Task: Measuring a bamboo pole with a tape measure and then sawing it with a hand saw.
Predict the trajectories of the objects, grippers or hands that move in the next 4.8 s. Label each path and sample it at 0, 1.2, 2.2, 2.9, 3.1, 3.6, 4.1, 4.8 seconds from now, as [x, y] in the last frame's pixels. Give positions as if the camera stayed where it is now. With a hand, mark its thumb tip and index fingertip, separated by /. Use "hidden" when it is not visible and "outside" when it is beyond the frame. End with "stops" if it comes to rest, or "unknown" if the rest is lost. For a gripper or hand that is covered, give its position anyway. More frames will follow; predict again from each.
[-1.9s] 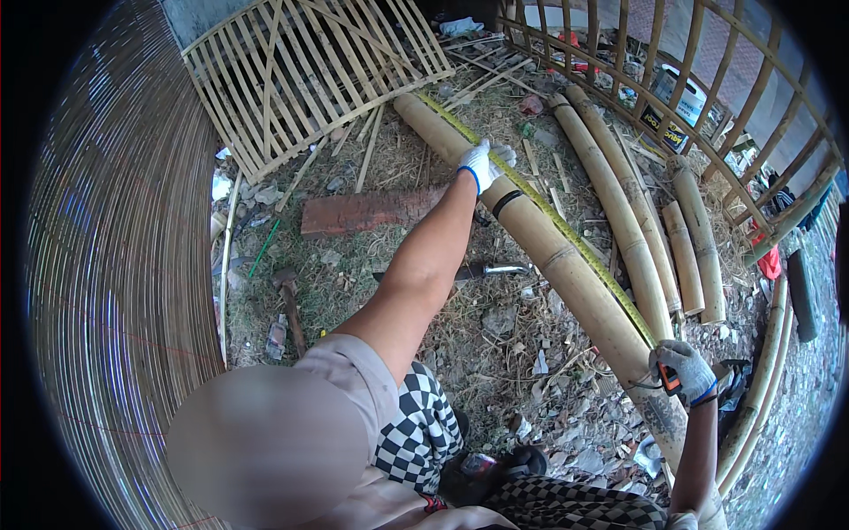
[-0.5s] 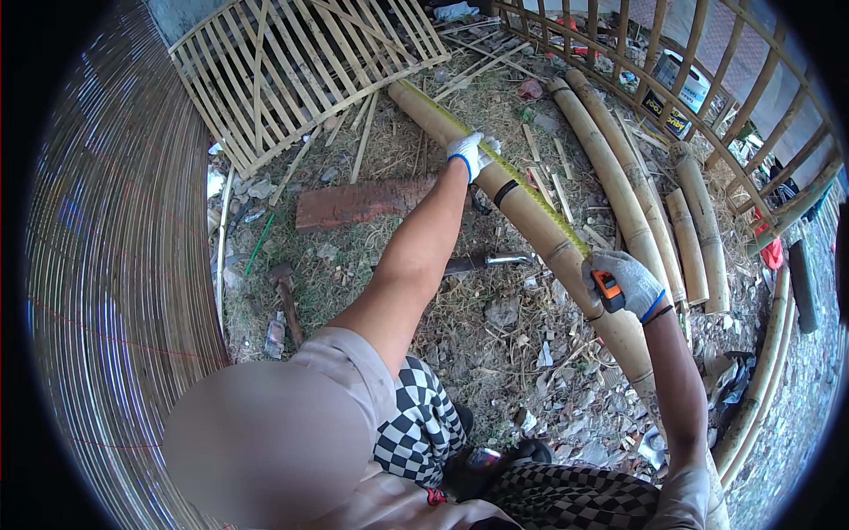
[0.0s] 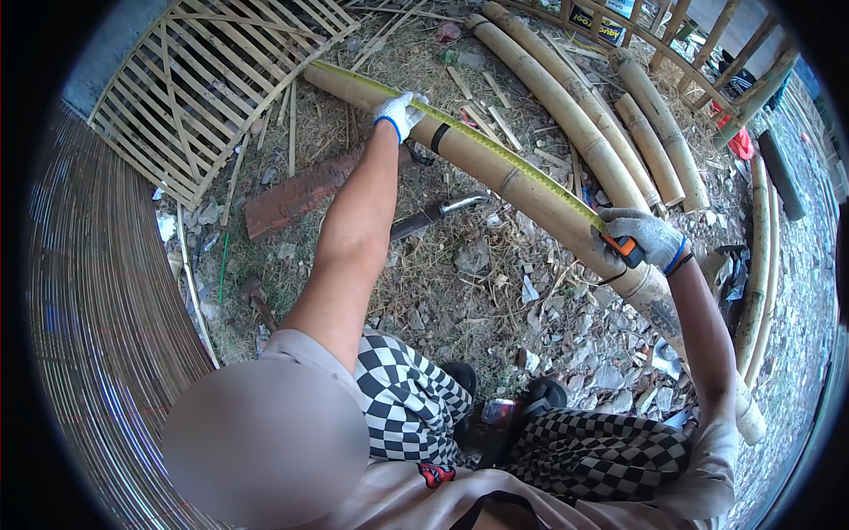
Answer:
orange and black tape measure: [624, 248] [712, 339] [719, 354] [727, 376] stops
left hand: [408, 93]/[411, 92] [402, 89]/[402, 92] [673, 283]/[674, 258] [680, 320]/[681, 306] [682, 320]/[683, 305] [682, 319]/[677, 303] [680, 314]/[675, 296] [676, 317]/[675, 295]
right hand: [611, 226]/[597, 221] [701, 328]/[695, 328] [705, 340]/[702, 337] [715, 360]/[712, 356] stops

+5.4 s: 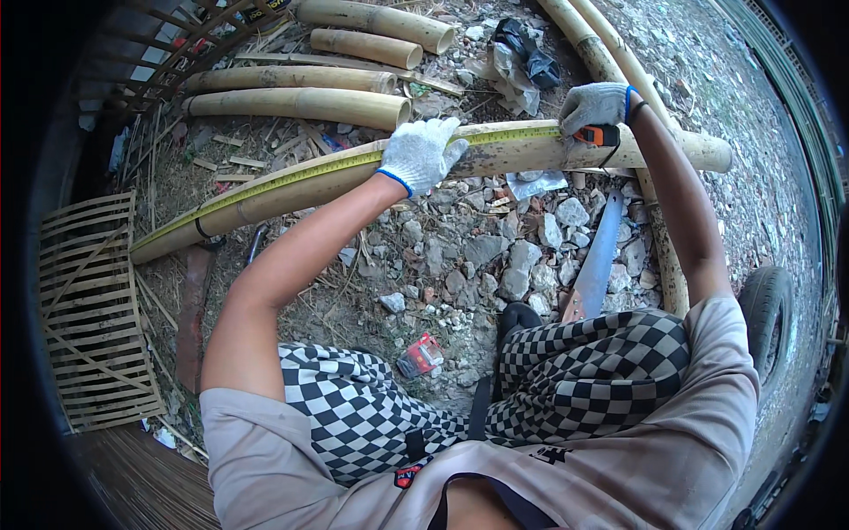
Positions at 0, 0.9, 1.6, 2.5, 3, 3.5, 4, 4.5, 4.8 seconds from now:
orange and black tape measure: [598, 135] [637, 140] [643, 141] [632, 144] [630, 151] [631, 150] [629, 160] [612, 163] [677, 167]
left hand: [463, 143]/[454, 123] [462, 143]/[453, 121] [458, 141]/[450, 121] [575, 138]/[550, 123] [572, 141]/[558, 118] [572, 141]/[557, 118] [573, 143]/[559, 123] stops
right hand: [566, 131]/[571, 137] [609, 133]/[611, 140] [613, 136]/[618, 138] [607, 137]/[613, 138] [605, 137]/[610, 139] [607, 142]/[615, 142] [603, 138]/[605, 141] [588, 136]/[582, 131] [661, 140]/[656, 134]

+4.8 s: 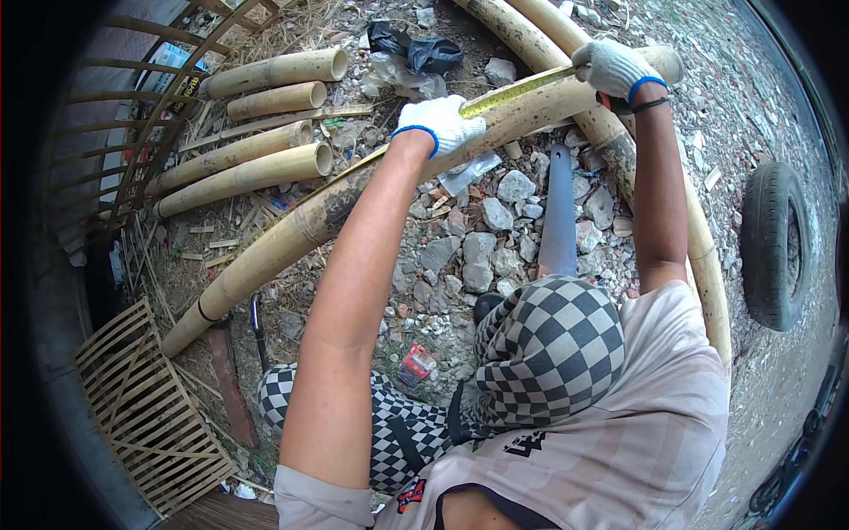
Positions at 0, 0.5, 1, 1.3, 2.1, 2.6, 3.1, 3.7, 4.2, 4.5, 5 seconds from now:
orange and black tape measure: [613, 99] [743, 277] [610, 270] [606, 182] [643, 273] [654, 312] [559, 261] [595, 333] [620, 322] [620, 322] hidden
left hand: [482, 125]/[462, 108] [480, 130]/[458, 112] [482, 127]/[462, 113] [483, 125]/[463, 112] [482, 125]/[461, 112] [478, 125]/[460, 101] [481, 126]/[457, 66] [480, 126]/[451, 80] [479, 128]/[449, 111] [485, 125]/[455, 118] [502, 115]/[474, 102]
right hand: [584, 77]/[577, 71] [733, 239]/[734, 238] [585, 231]/[587, 229] [595, 127]/[596, 123] [566, 284]/[569, 277] [661, 276]/[657, 262] [569, 224]/[563, 214] [593, 298]/[587, 300] [565, 324]/[571, 306] [543, 311]/[548, 295] [639, 316]/[645, 303]

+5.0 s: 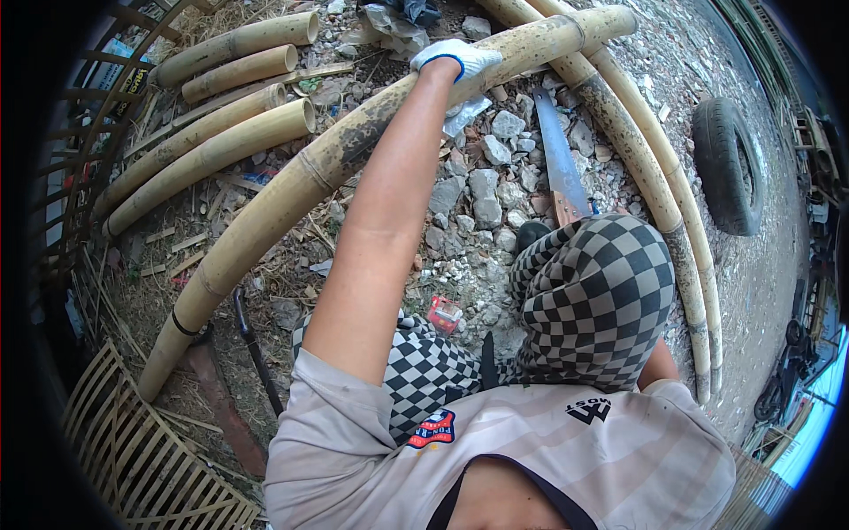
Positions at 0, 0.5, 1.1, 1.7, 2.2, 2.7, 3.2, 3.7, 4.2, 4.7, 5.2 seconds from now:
hand saw with wooden handle: [562, 166] [650, 124] [519, 67] [499, 76] [490, 77] [500, 89] [503, 87] [508, 80] [521, 91] [523, 84] [528, 80]
long bamboo pole with black band: [316, 170] [316, 170] [331, 162] [344, 144] [342, 150] [338, 152] [340, 148] [347, 140] [345, 139] [349, 136] [354, 128]
left hand: [499, 60]/[464, 54] [490, 66]/[451, 64] [472, 78]/[435, 66] [469, 71]/[441, 69] [471, 73]/[441, 74] [470, 71]/[438, 74] [466, 64]/[438, 72] [470, 66]/[442, 76] [468, 64]/[439, 72] stops
right hand: [640, 227]/[640, 215] [695, 200]/[686, 193] [578, 86]/[568, 101] [547, 127]/[544, 138] [542, 134]/[546, 141] [553, 150]/[556, 157] [561, 141]/[559, 152] [565, 141]/[565, 153] [581, 144]/[578, 155] [592, 145]/[588, 155] [590, 134]/[587, 147]

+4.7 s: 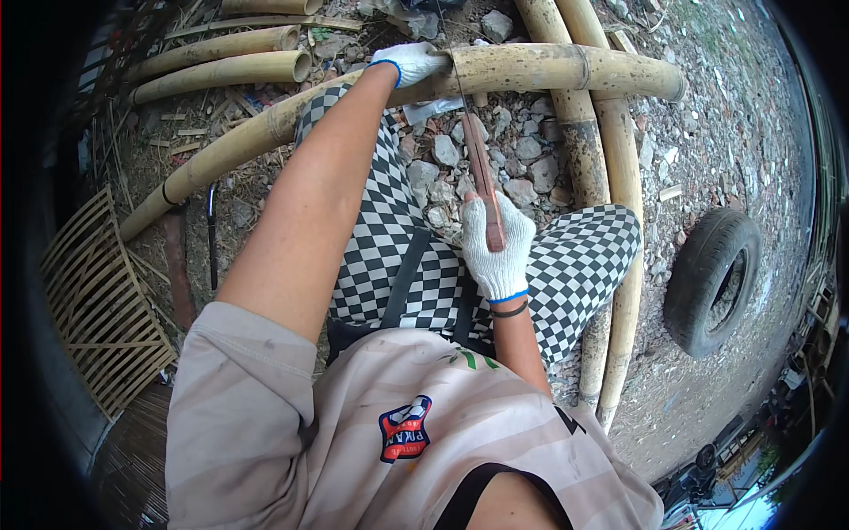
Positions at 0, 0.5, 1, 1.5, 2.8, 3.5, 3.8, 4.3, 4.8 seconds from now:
hand saw with wooden handle: [466, 106] [473, 105] [470, 131] [469, 90] [471, 92] [459, 95] [469, 94] [475, 97] [470, 74]
long bamboo pole with black band: [288, 117] [289, 115] [284, 120] [292, 115] [269, 110] [269, 110] [289, 104] stops
crumpled black and clear plastic bags: [418, 13] [418, 13] [418, 13] [418, 13] outside outside outside stops
left hand: [452, 59]/[435, 53] [455, 56]/[439, 50] [455, 56]/[438, 50] [459, 57]/[443, 54] outside outside [426, 92]/[433, 44] [452, 64]/[445, 57] [453, 62]/[443, 56]
right hand: [473, 198]/[472, 204] [472, 189]/[473, 197] [472, 212]/[472, 213] [471, 183]/[473, 187] [481, 180]/[478, 188] [473, 186]/[473, 191] [471, 185]/[472, 192] [479, 187]/[478, 195] [465, 164]/[468, 172]

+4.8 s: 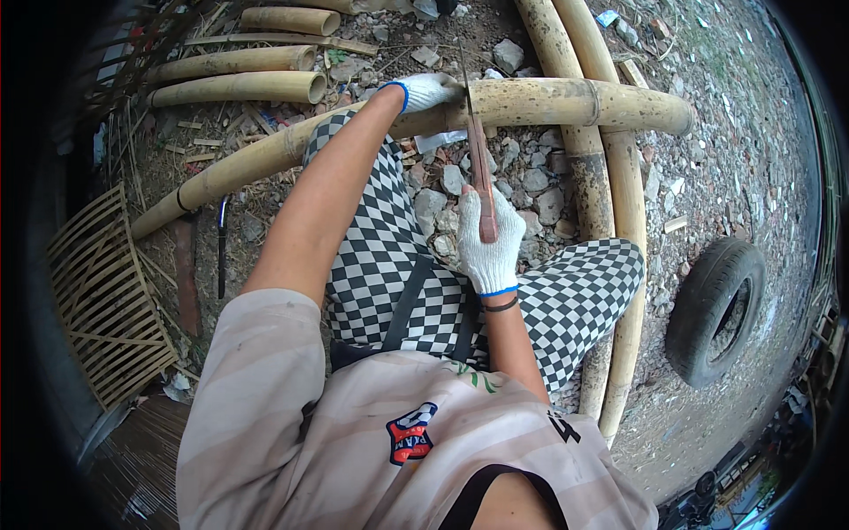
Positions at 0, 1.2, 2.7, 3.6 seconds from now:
hand saw with wooden handle: [472, 113] [471, 135] [487, 118] [557, 29]
long bamboo pole with black band: [299, 142] [292, 151] [286, 158] [276, 111]
right hand: [466, 202]/[469, 209] [467, 211]/[465, 212] [490, 178]/[486, 192] [620, 97]/[626, 119]

